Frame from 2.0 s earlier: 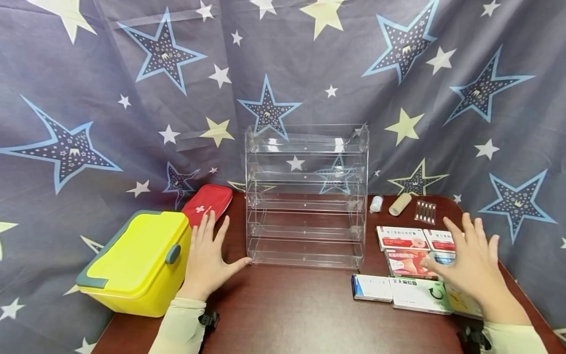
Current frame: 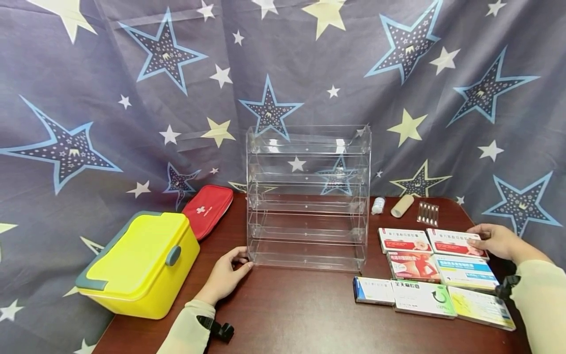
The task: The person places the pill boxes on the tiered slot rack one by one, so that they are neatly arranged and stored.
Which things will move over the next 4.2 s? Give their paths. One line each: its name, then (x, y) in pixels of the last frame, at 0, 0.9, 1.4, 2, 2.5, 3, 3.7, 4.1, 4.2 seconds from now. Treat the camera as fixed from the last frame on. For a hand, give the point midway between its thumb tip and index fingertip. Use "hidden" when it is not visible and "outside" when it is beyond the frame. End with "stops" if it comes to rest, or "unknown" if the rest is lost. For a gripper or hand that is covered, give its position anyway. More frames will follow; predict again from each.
white and red pill box: (457, 244) (457, 217) (409, 131) (305, 119) (278, 133) stops
right hand: (461, 237) (474, 211) (432, 129) (322, 113) (294, 124) (292, 127) (351, 151) (402, 202) (405, 217)

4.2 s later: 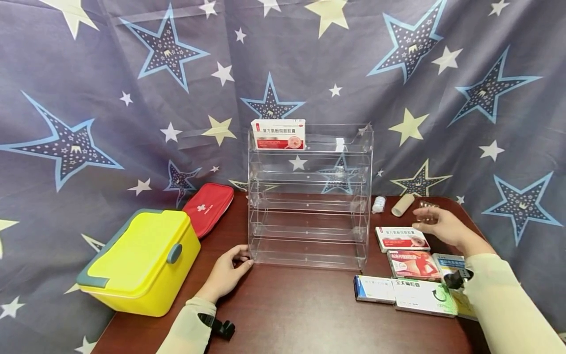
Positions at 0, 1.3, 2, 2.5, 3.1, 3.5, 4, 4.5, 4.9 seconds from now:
white and red pill box: (402, 238) (405, 238) (414, 225) (430, 150) (350, 107) (338, 119) (336, 133) stops
right hand: (405, 216) (407, 234) (428, 219) (451, 156) (373, 107) (356, 114) (353, 123) stops

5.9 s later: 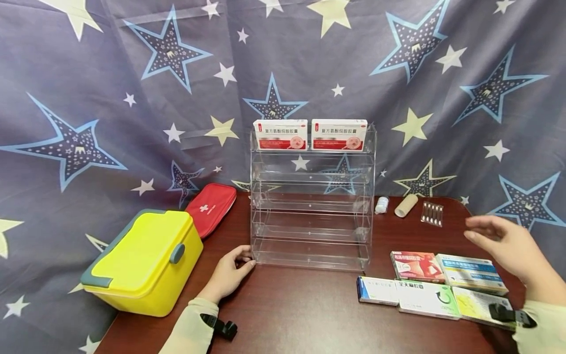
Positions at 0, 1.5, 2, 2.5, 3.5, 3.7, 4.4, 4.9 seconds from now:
white, blue and orange pill box: (471, 272) (470, 272) (474, 271) (475, 270) (463, 214) (434, 177) (297, 153) (285, 159)
right hand: (456, 225) (478, 264) (485, 260) (492, 258) (488, 214) (460, 178) (314, 145) (300, 149)

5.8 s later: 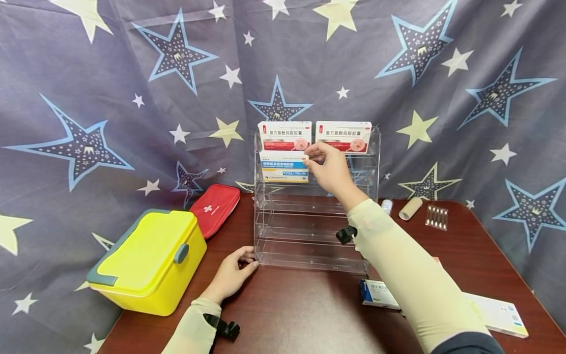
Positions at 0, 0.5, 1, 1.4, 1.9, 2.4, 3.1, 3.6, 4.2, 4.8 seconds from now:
red pill box: (422, 270) (422, 270) (422, 270) (422, 270) (422, 270) (421, 271) (422, 270) (425, 268) (435, 237) (387, 149)
right hand: (298, 157) (299, 157) (333, 165) (407, 213) (426, 255) (426, 262) (427, 265) (433, 261) (451, 235) (408, 150)

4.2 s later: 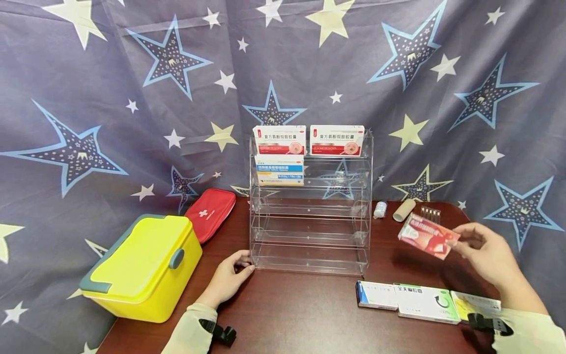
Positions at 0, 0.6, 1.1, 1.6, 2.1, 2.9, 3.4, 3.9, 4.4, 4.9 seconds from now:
red pill box: (428, 237) (379, 152) (335, 155) (331, 169) stops
white and yellow pill box: (476, 307) (476, 307) (476, 307) (476, 307) (476, 307) (476, 307) (476, 307) (476, 307) (487, 309) (490, 305)
right hand: (444, 235) (399, 153) (352, 150) (345, 161) (342, 164) (352, 164) (423, 224) (476, 285) (476, 295) (481, 297)

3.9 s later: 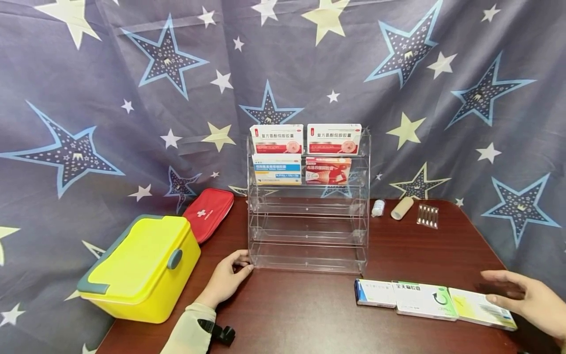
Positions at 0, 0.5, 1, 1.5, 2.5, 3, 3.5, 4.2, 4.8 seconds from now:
white and yellow pill box: (481, 308) (481, 308) (483, 304) (482, 296) (446, 244) (343, 202) (289, 190) (274, 200) (273, 201)
right hand: (473, 282) (474, 292) (479, 294) (484, 287) (456, 243) (355, 198) (297, 187) (281, 195) (280, 197)

